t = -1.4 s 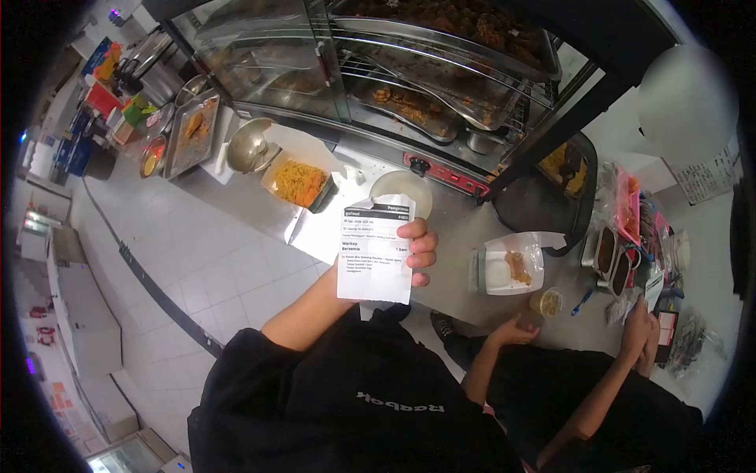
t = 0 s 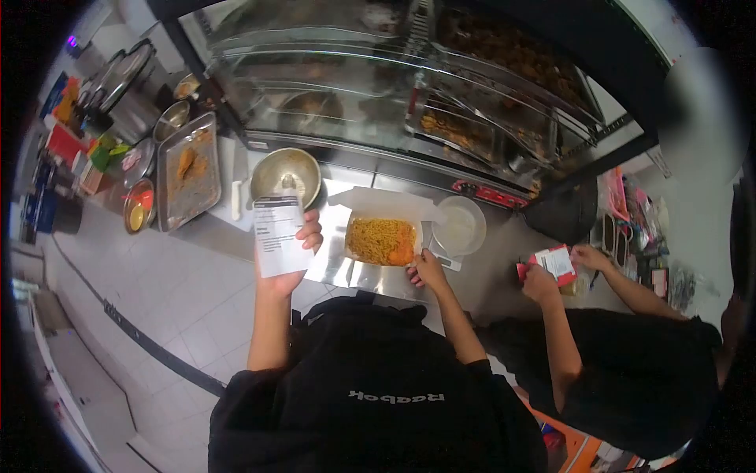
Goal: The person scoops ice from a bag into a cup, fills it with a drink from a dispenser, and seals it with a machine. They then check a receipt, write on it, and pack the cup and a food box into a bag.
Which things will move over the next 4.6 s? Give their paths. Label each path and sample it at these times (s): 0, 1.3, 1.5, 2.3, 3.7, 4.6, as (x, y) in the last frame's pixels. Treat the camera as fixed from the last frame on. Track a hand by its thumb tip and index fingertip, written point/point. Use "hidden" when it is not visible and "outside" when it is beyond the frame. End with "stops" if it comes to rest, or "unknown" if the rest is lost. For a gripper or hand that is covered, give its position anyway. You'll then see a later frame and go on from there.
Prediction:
white printed receipt: (280, 235) (443, 245) (452, 239) (480, 250) (470, 283) (486, 275)
blue pen: (594, 279) (594, 279) (594, 279) (594, 279) (602, 274) (502, 295)
left hand: (274, 212)/(297, 208) (469, 247)/(464, 238) (479, 241)/(473, 229) (504, 253)/(502, 245) (479, 282)/(473, 269) (491, 293)/(497, 273)
right hand: (415, 253)/(413, 256) (480, 346)/(479, 340) (484, 342)/(482, 339) (486, 335)/(484, 336) (614, 273)/(611, 261) (503, 289)/(507, 287)

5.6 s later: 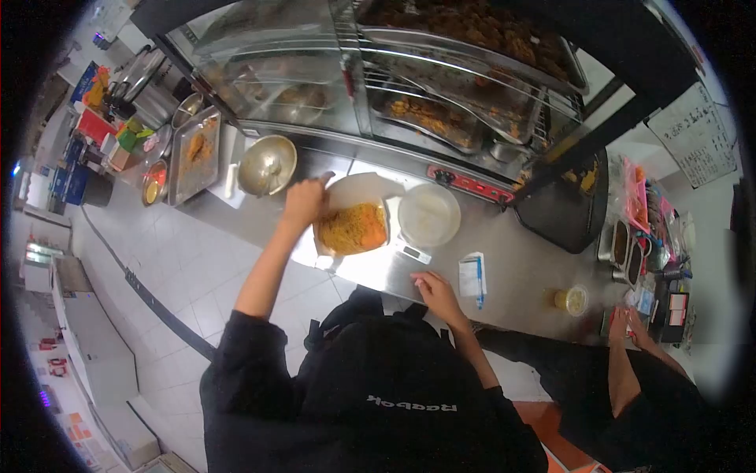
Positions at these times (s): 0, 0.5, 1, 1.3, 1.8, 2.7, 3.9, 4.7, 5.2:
white and orange cardboard food box: (352, 227) (362, 241) (361, 257) (361, 257) (359, 250) (358, 236) (560, 273) (565, 270) (567, 279)
left hand: (326, 193)/(330, 174) (348, 221)/(336, 189) (332, 249)/(325, 248) (322, 239)/(325, 235) (346, 226)/(344, 219) (349, 247)/(337, 220) (542, 299)/(538, 259) (543, 290)/(536, 259) (524, 272)/(520, 271)
right hand: (420, 284)/(417, 274) (375, 278)/(386, 271) (382, 267)/(387, 273) (382, 277)/(391, 272) (388, 246)/(394, 245) (440, 359)/(438, 361) (648, 271)/(647, 274) (632, 279)/(629, 281) (558, 255)/(554, 253)

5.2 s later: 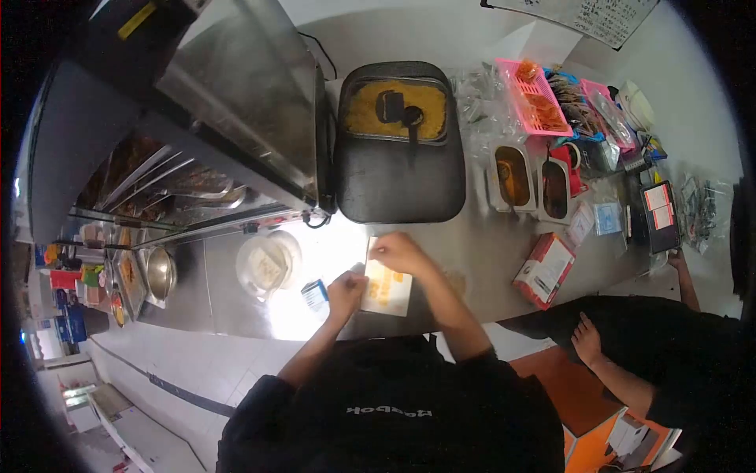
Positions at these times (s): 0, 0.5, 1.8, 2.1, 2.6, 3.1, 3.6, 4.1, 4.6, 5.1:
white printed receipt: (315, 297) (315, 297) (327, 248) (386, 243) (378, 281) (370, 300) (370, 309) (372, 309) (383, 272) (387, 271)
white and orange cardboard food box: (387, 284) (379, 282) (404, 282) (404, 282) hidden hidden hidden hidden (390, 278) (393, 272)
left hand: (364, 280)/(361, 280) (366, 281)/(365, 262) (327, 263)/(304, 250) (378, 258)/(366, 222) (372, 320)/(348, 246) (365, 334)/(346, 267) (365, 343)/(344, 277) (368, 335)/(354, 276) (386, 290)/(374, 263) (386, 290)/(374, 263)
right hand: (375, 255)/(379, 251) (383, 270)/(401, 257) (574, 200)/(572, 202) (598, 196)/(594, 196) (496, 250)/(492, 247) (467, 277)/(462, 270) (459, 282)/(455, 275) (461, 287)/(455, 279) (388, 261)/(389, 256) (393, 252)/(417, 239)

